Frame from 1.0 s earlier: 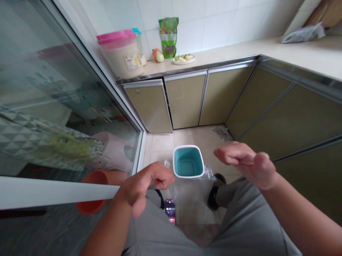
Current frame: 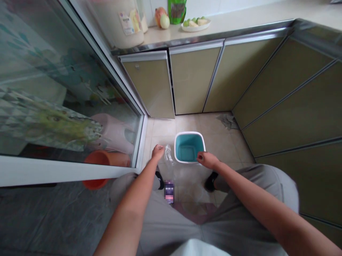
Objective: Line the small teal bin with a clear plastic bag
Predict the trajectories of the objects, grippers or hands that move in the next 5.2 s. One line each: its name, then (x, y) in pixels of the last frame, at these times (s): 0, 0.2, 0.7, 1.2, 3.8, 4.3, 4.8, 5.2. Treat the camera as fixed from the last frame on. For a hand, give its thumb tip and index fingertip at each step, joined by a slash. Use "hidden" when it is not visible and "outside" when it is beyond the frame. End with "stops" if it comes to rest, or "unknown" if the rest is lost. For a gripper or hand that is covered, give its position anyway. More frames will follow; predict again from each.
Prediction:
clear plastic bag: (186, 178) (186, 178) (186, 178) (187, 178) (192, 148) (194, 176) (199, 182) (200, 152)
white hinged rim of the teal bin: (190, 147) (190, 147) (190, 147) (188, 136) hidden (189, 120) stops
left hand: (164, 148)/(163, 148) (166, 151)/(164, 151) (170, 153)/(167, 149) (170, 150)/(169, 150) unknown
right hand: (199, 160)/(200, 160) (198, 163)/(197, 162) (199, 161)/(198, 163) (200, 139)/(198, 138) (263, 54)/(243, 74) (221, 221)/(223, 222) (237, 137)/(226, 131) (234, 132)/(226, 122)

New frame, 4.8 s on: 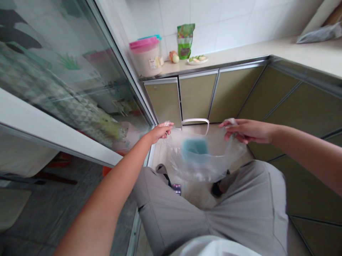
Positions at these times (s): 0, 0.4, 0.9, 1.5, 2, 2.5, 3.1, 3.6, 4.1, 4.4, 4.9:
clear plastic bag: (201, 155) (201, 138) (204, 138) (196, 133) (194, 127) (196, 136) (197, 147) (197, 152) stops
left hand: (173, 127)/(174, 125) (175, 123)/(175, 119) (179, 134)/(179, 128) (179, 132)/(181, 126) (185, 130)/(186, 129) (186, 134)/(185, 136) (187, 152)/(189, 151) (182, 160)/(182, 162) (181, 159)/(181, 161) (181, 154)/(181, 156) (182, 149)/(182, 148)
right hand: (225, 129)/(219, 127) (225, 128)/(221, 123) (231, 136)/(236, 132) unknown

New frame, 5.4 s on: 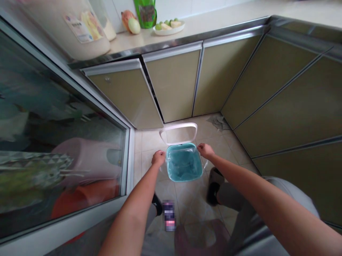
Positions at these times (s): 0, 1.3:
left hand: (164, 153)/(165, 154) (160, 140)/(162, 142)
right hand: (198, 147)/(197, 149) (199, 133)/(196, 133)

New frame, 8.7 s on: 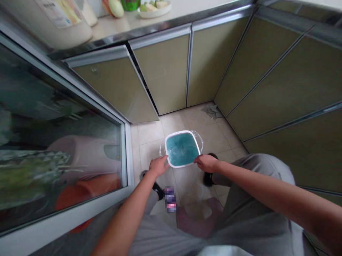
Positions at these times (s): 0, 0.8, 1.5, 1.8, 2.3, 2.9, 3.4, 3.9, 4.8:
clear plastic bag: (182, 149) (182, 149) (182, 149) (182, 149) (182, 149) (182, 149) (183, 150) (182, 149) (200, 218)
white hinged rim of the teal bin: (182, 149) (184, 153) (184, 153) (181, 153) (177, 142) (174, 122) (175, 124) (172, 121) (172, 121)
left hand: (169, 165)/(168, 156) (156, 116)/(97, 77) (161, 156)/(162, 154) (165, 170)/(164, 165) (169, 165)/(166, 155) (167, 165)/(167, 155) (163, 156)/(161, 150) (164, 154)/(158, 150) (130, 235)/(137, 194)
right hand: (198, 165)/(194, 164) (218, 117)/(232, 77) (198, 164)/(195, 162) (199, 163)/(196, 163) (194, 137)/(193, 135) (186, 108)/(185, 110) (189, 112)/(189, 110) (199, 137)/(201, 132) (294, 225)/(264, 202)

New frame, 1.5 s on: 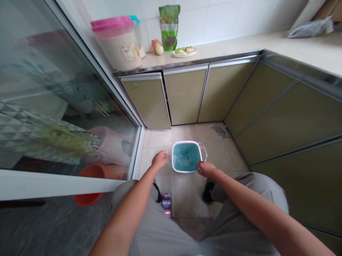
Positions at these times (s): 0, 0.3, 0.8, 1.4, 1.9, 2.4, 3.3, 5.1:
clear plastic bag: (187, 157) (187, 157) (187, 157) (187, 157) (187, 156) (187, 157) (193, 198) (177, 185)
white hinged rim of the teal bin: (187, 156) (186, 156) (184, 144) (184, 130) stops
left hand: (168, 155)/(169, 155) (168, 171)/(168, 167) (172, 167)/(172, 158) (171, 166)/(173, 158) (169, 158)/(168, 153) (170, 157)/(165, 153) (144, 186)/(151, 167) (163, 162)/(163, 159)
right hand: (199, 171)/(197, 170) (200, 171)/(197, 171) (199, 144)/(198, 143) (196, 120)/(195, 122) (198, 124)/(198, 123) (204, 149)/(207, 146) (251, 198)/(238, 187) (189, 163)/(190, 162)

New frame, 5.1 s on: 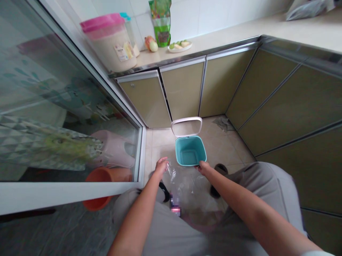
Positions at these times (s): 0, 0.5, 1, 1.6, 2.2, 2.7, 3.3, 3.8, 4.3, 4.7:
clear plastic bag: (184, 182) (184, 181) (190, 178) (193, 175) stops
white hinged rim of the teal bin: (186, 127) (186, 127) (186, 127) (183, 122) (189, 146) stops
left hand: (168, 161)/(168, 158) (168, 158)/(167, 156) (169, 156)/(168, 154) (166, 158)/(165, 153) (174, 158)/(175, 154) (185, 153)/(179, 163) (153, 98)/(167, 116) (170, 127)/(169, 133) (169, 161)/(169, 160) (168, 159)/(168, 157)
right hand: (194, 159)/(195, 158) (197, 155)/(198, 158) (209, 148)/(212, 148) (198, 120)/(199, 112) (209, 166)/(207, 165) (207, 145)/(215, 152) (212, 90)/(207, 111) (203, 125)/(206, 135) (200, 159)/(198, 158) (201, 156)/(200, 159)

